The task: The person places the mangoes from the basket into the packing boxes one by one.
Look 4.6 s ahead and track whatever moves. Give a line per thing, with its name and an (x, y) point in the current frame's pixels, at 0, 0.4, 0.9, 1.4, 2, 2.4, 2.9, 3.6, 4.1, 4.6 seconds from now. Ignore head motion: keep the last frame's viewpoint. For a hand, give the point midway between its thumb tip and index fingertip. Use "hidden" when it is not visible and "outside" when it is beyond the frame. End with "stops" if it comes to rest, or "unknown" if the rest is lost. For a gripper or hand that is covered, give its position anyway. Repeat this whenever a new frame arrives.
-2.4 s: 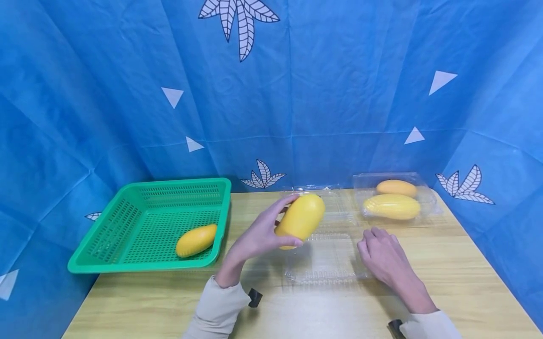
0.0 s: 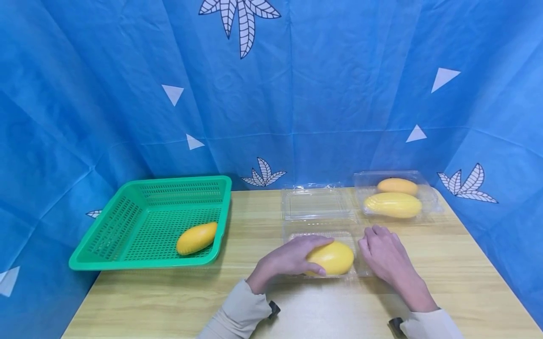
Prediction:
left hand: (326, 258) (324, 257) (314, 251) (284, 222) (231, 191) (212, 193) (205, 205) (206, 230) (204, 234) (201, 234)

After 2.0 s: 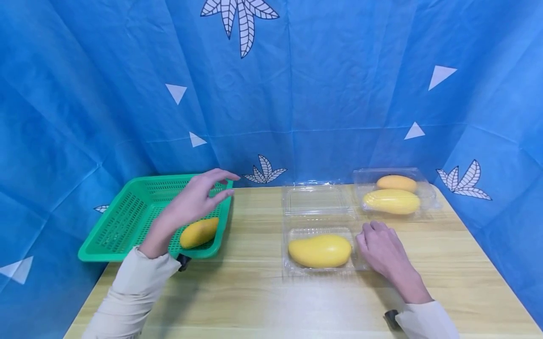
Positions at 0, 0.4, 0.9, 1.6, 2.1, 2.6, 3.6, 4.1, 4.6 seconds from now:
small orange mango: (199, 233) (199, 233) (199, 233) (199, 233) (199, 232) (197, 231) (194, 210) (203, 200) (217, 189)
left hand: (232, 187) (214, 190) (207, 201) (208, 225) (206, 229) (203, 229) (203, 206) (209, 196) (220, 184)

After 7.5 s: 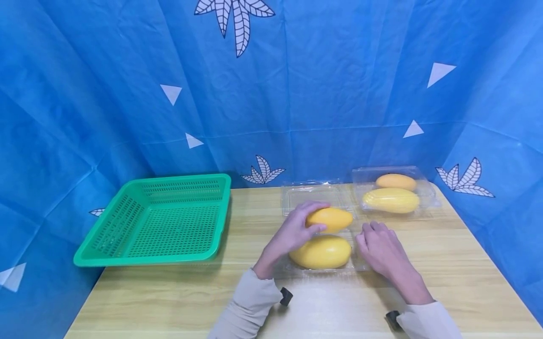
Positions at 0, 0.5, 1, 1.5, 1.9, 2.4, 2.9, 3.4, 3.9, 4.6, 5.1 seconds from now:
small orange mango: (329, 220) (331, 225) (333, 230) (335, 230) (335, 230) (333, 230) (333, 230) (333, 230) (333, 230) (333, 230) (327, 224)
clear plastic clamshell box: (320, 240) (320, 240) (320, 240) (320, 240) (320, 240) (320, 240) (320, 240) (320, 240) (320, 240) (317, 238) (314, 229)
left hand: (326, 216) (326, 220) (328, 226) (325, 228) (325, 227) (305, 211) (275, 197) (278, 206) (281, 202) (281, 194) (280, 185)

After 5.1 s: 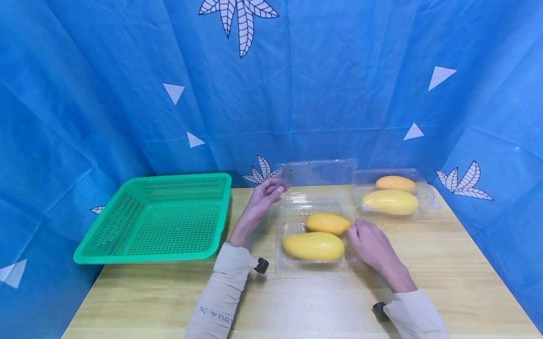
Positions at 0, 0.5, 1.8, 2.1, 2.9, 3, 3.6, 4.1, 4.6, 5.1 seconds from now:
large yellow mango: (314, 247) (309, 235) (300, 217) (300, 215) stops
small orange mango: (327, 224) (323, 215) (314, 198) stops
clear plastic clamshell box: (315, 230) (312, 218) (303, 206) (302, 203) (299, 202) stops
left hand: (280, 185) (277, 183) (273, 204) (272, 206) (267, 207) (266, 208) (266, 209) (287, 217) (311, 235) (317, 223)
right hand: (352, 233) (346, 224) (332, 200) (331, 199) (335, 199) (335, 199) (333, 211) stops

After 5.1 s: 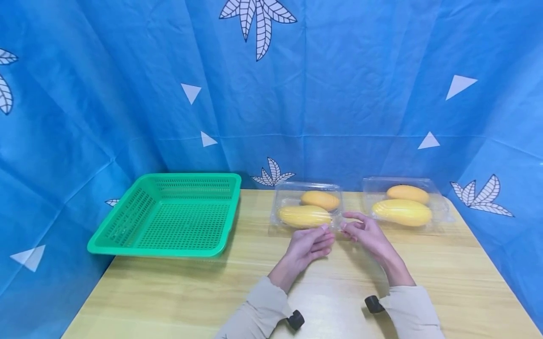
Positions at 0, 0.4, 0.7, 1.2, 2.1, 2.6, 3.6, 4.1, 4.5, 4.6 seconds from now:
left hand: (326, 228) (333, 227) (335, 229) (337, 230) (339, 226) (336, 232) (322, 227) (298, 207) (275, 200) (273, 200)

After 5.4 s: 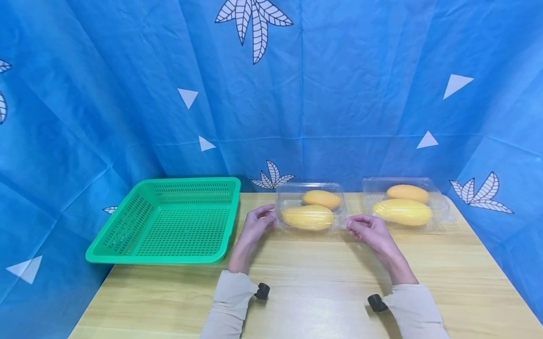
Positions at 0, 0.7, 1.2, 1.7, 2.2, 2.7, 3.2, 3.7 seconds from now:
right hand: (345, 222) (348, 224) (337, 238) (307, 239) (289, 231) (280, 228) stops

